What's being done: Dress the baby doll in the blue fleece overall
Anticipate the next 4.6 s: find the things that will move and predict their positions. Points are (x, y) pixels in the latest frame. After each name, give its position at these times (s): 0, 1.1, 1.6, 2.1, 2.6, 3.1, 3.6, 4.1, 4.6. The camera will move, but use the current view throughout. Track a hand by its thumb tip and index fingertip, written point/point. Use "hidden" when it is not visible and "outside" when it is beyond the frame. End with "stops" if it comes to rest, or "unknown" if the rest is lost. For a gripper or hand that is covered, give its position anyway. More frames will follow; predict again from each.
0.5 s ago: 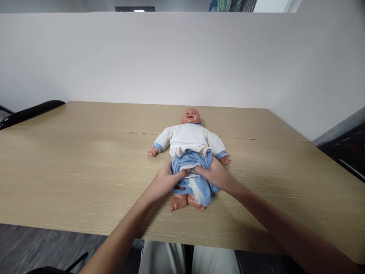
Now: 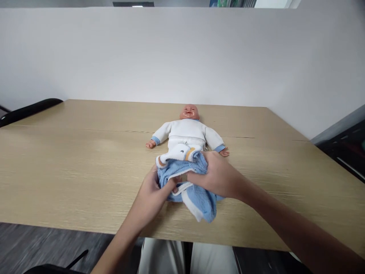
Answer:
blue fleece overall: (188, 179) (182, 194) (184, 182) (189, 178) (197, 176) (196, 179) (200, 176) (202, 176) (205, 177)
left hand: (179, 175)/(173, 174) (170, 187)/(170, 178) (167, 172)/(170, 166) (172, 167)/(174, 163) (190, 154)/(191, 153) (207, 168)/(209, 166) (205, 169)/(213, 169) (199, 184)/(206, 180) (203, 177)/(210, 176)
right hand: (186, 173)/(186, 169) (187, 190)/(181, 175) (184, 182)/(185, 175) (194, 177)/(192, 166) (205, 159)/(200, 153) (207, 165)/(203, 168) (219, 173)/(205, 167) (217, 172)/(213, 175) (226, 188)/(204, 176)

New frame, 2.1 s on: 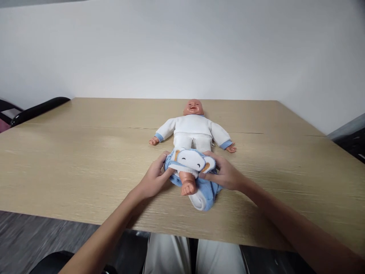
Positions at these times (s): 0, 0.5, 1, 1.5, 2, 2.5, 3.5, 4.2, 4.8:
blue fleece overall: (194, 175) (202, 173) (201, 176) (206, 173) (208, 173) (211, 175) (210, 168) (207, 168) (205, 190)
left hand: (176, 163)/(178, 160) (195, 150)/(196, 150) (213, 165)/(214, 163) (210, 166)/(219, 166) (204, 181)/(212, 177) (209, 174)/(216, 173) (193, 184)/(217, 177) unknown
right hand: (200, 174)/(197, 163) (211, 155)/(206, 149) (213, 162)/(209, 165) (225, 170)/(211, 164) (223, 169)/(219, 172) (234, 185)/(209, 173) (234, 171)/(218, 174) (220, 155)/(213, 148) (219, 199)/(218, 188)

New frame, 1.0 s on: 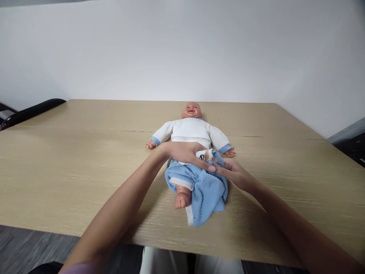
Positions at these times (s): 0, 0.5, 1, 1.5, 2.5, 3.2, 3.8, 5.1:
blue fleece overall: (200, 183) (204, 180) (206, 180) (210, 182) (209, 175) (205, 175) (204, 197) (204, 179)
left hand: (212, 172)/(213, 169) (209, 174)/(218, 172) (203, 190)/(211, 184) (208, 182)/(215, 180) (191, 194)/(216, 186) unknown
right hand: (211, 168)/(207, 170) (225, 178)/(209, 170) (223, 176)/(218, 179) (234, 195)/(208, 180) (234, 179)/(217, 181) (219, 160)/(212, 153) (219, 208)/(217, 195) (218, 187)/(221, 171)

